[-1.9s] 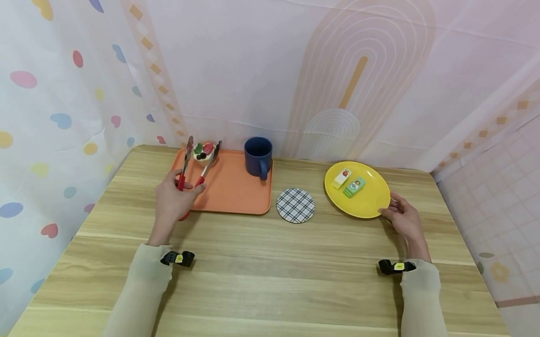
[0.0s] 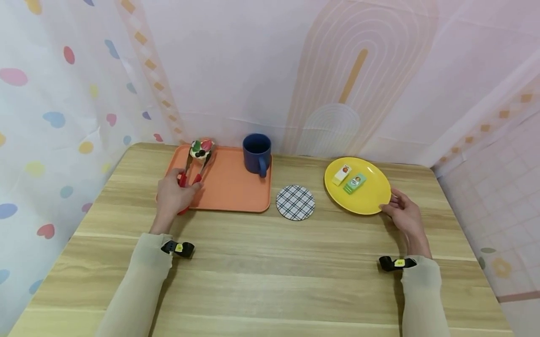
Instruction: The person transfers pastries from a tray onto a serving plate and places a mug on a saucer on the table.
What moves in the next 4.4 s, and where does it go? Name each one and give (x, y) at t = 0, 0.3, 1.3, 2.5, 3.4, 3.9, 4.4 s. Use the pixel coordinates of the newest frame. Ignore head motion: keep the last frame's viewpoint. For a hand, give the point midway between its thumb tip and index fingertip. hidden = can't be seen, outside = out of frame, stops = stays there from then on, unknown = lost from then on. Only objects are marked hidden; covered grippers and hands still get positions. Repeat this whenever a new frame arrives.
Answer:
red-handled metal tongs: (191, 178) (190, 178) (191, 181) (199, 177) (220, 175) (239, 177) (256, 177)
fruit-topped cupcake: (201, 152) (201, 151) (206, 150) (219, 142) (245, 142) (264, 145) (282, 147)
left hand: (183, 177) (182, 177) (184, 180) (192, 177) (214, 177) (231, 181) (248, 180)

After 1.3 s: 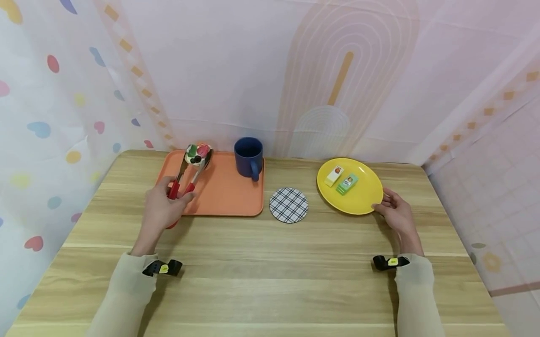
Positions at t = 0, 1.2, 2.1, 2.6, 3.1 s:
red-handled metal tongs: (183, 186) (190, 183) (211, 179) (231, 181) (248, 181)
fruit-topped cupcake: (197, 155) (210, 147) (235, 146) (255, 149) (272, 150)
left hand: (176, 185) (184, 182) (205, 182) (223, 186) (240, 184)

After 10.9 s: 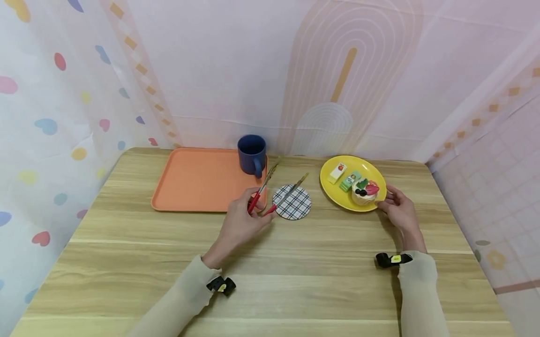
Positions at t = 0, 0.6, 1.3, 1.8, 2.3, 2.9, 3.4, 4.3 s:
red-handled metal tongs: (265, 202) (245, 199) (216, 199) (194, 205) (179, 213) (170, 220) (168, 224) (168, 228)
left hand: (257, 202) (237, 199) (208, 199) (186, 204) (173, 210) (162, 218) (162, 229) (159, 223)

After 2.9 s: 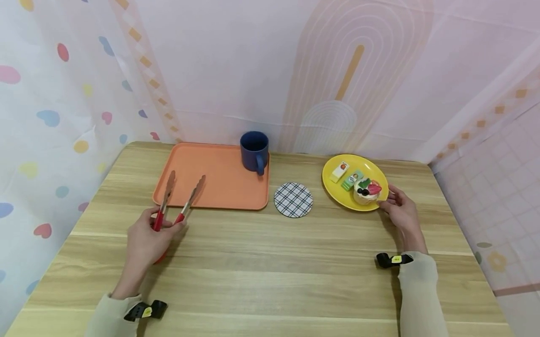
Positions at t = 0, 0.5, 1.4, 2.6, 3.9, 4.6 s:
left hand: (163, 214) (164, 224) (161, 218) (176, 189) (215, 173) (235, 171)
right hand: (369, 192) (369, 192) (370, 192) (377, 182) (341, 179) (306, 191)

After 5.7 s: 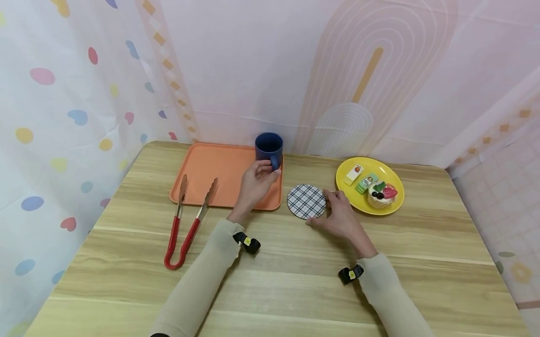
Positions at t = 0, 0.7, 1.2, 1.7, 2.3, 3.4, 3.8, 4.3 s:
dark blue mug: (269, 153) (269, 152) (269, 153) (269, 153) (270, 155) (286, 163) (297, 172) (307, 183)
left hand: (263, 167) (266, 164) (263, 165) (259, 166) (258, 170) (269, 180) (279, 188) (286, 200)

